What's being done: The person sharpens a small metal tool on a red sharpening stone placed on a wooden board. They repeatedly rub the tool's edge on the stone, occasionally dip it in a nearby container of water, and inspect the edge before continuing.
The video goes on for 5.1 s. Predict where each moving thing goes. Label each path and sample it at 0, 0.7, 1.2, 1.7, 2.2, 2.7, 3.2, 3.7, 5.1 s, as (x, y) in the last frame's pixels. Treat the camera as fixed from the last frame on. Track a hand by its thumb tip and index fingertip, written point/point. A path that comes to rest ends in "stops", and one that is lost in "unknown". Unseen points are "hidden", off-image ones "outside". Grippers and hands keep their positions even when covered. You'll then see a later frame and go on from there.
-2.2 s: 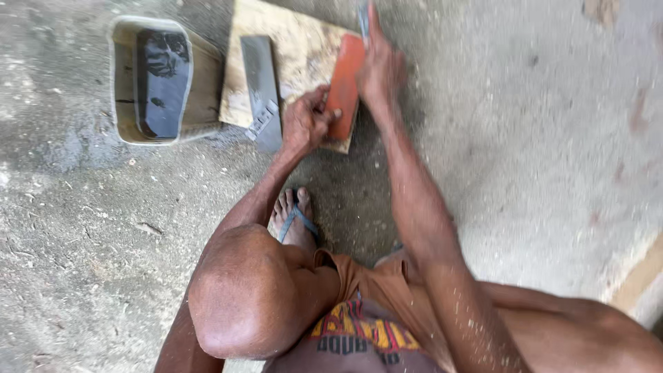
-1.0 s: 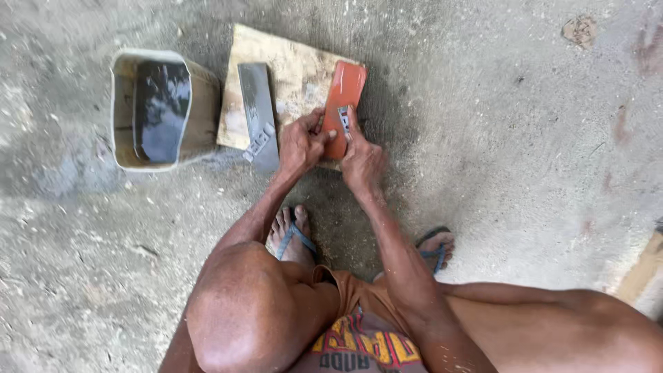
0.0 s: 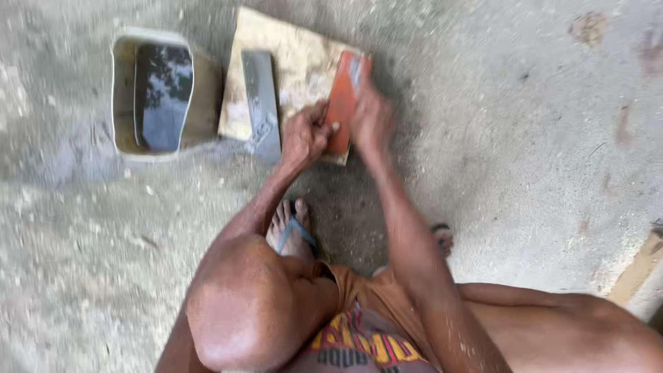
small metal planer blade: (355, 76) (358, 63) (351, 106) (363, 44) (350, 101) (357, 75) (364, 47) (351, 116) (350, 102)
right hand: (361, 94)/(371, 57) (366, 88)/(373, 53) (362, 105)/(365, 74) (369, 87)/(375, 57) (363, 101)/(367, 69) (366, 95)/(369, 62) (368, 86)/(375, 52) (361, 109)/(367, 79) (365, 102)/(368, 69)

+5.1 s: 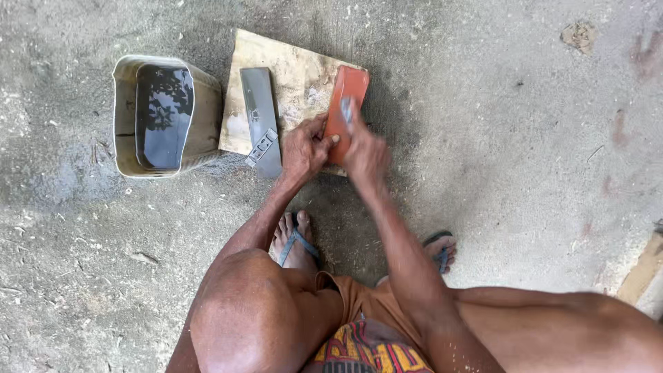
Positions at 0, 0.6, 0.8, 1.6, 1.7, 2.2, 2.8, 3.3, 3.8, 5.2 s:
small metal planer blade: (347, 114) (361, 56) (349, 117) (355, 82) (359, 57) (350, 127) (358, 64) (372, 67) (342, 121) (364, 118)
left hand: (336, 138)/(328, 112) (337, 139)/(328, 115) (337, 137)/(327, 112) (335, 141)/(326, 116) (337, 138)/(326, 112) (335, 139)/(328, 115) (334, 137)/(325, 112) (327, 128)/(323, 103) (327, 126)/(325, 118) (201, 88)/(206, 82)
right hand: (362, 113)/(364, 81) (366, 96)/(368, 80) (360, 116)/(358, 88) (361, 102)/(364, 79) (361, 93)/(366, 67) (361, 121)/(363, 89) (364, 94)/(367, 61) (372, 92)/(383, 53) (375, 121)/(350, 129) (354, 121)/(368, 90)

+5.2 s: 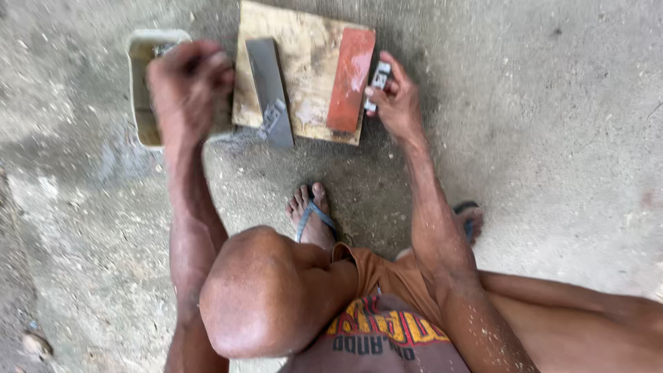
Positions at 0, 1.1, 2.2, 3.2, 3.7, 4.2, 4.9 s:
small metal planer blade: (378, 86) (369, 42) (370, 18) (372, 27) (359, 85) (368, 38) (371, 35)
left hand: (212, 63)/(217, 57) (337, 95)/(337, 79) (344, 96)/(339, 73) (342, 97)/(337, 81) (348, 95)/(342, 73) (345, 98)/(340, 88) (344, 96)/(340, 78)
right hand: (368, 89)/(382, 55) (377, 63)/(370, 54) (376, 48)/(375, 26) (378, 61)/(377, 43) (375, 65)/(365, 48) (378, 65)/(374, 61) (379, 67)/(377, 67)

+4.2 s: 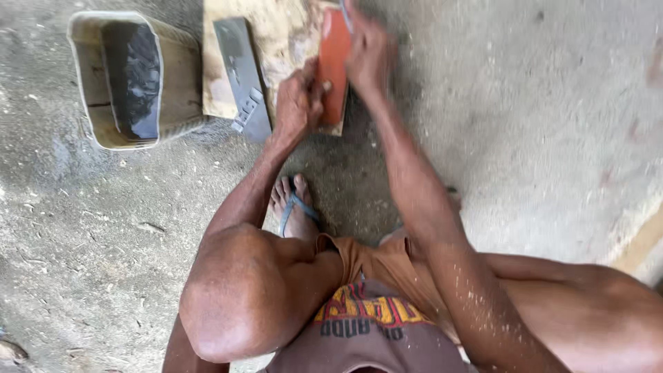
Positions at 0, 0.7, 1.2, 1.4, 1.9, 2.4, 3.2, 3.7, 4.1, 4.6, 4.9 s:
small metal planer blade: (346, 17) (349, 14) (341, 65) outside (341, 66) (348, 28) (351, 1) (344, 69) (346, 44) (351, 12) outside
left hand: (323, 83)/(317, 71) (322, 81)/(317, 60) (328, 82)/(321, 58) (325, 81)/(315, 55) (326, 82)/(319, 56) (326, 82)/(318, 58) (326, 79)/(319, 62) (328, 81)/(319, 57) (329, 82)/(320, 61) (328, 85)/(318, 58) (326, 81)/(317, 87)
right hand: (357, 47)/(353, 43) (358, 50)/(356, 49) (357, 49)/(349, 32) (361, 29)/(357, 4) (359, 41)/(355, 15) (357, 39)/(352, 15) (359, 42)/(356, 17) (354, 52)/(345, 36) (356, 47)/(348, 32) (357, 33)/(352, 6) (357, 25)/(351, 10)

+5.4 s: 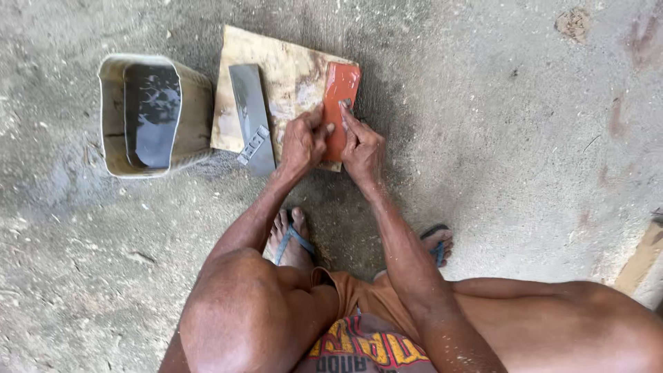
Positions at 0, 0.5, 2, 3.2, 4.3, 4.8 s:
small metal planer blade: (345, 113) (350, 69) (353, 56) (346, 113) (347, 96) (356, 58)
left hand: (330, 127)/(322, 107) (324, 126)/(319, 111) (333, 125)/(326, 113) (328, 127)/(325, 113) (331, 127)/(322, 121) (331, 127)/(325, 118)
right hand: (352, 108)/(347, 88) (357, 94)/(352, 78) (358, 87)/(351, 70) (355, 105)/(350, 87) (357, 93)/(346, 80) (361, 86)/(360, 66)

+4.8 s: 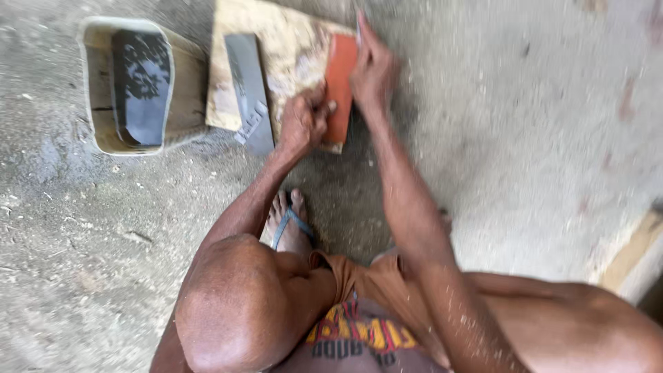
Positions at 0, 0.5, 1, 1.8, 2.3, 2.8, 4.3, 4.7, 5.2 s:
small metal planer blade: (359, 29) (347, 96) (358, 38) (356, 52) (347, 88) (361, 31) (356, 54) (370, 38) (354, 98)
right hand: (364, 60)/(363, 38) (358, 79)/(354, 62) (361, 73)/(352, 61) (362, 71)/(357, 52) (354, 85)/(349, 66) (364, 68)/(364, 44) (361, 72)/(358, 49) (378, 52)/(378, 35) (383, 87)/(355, 90)

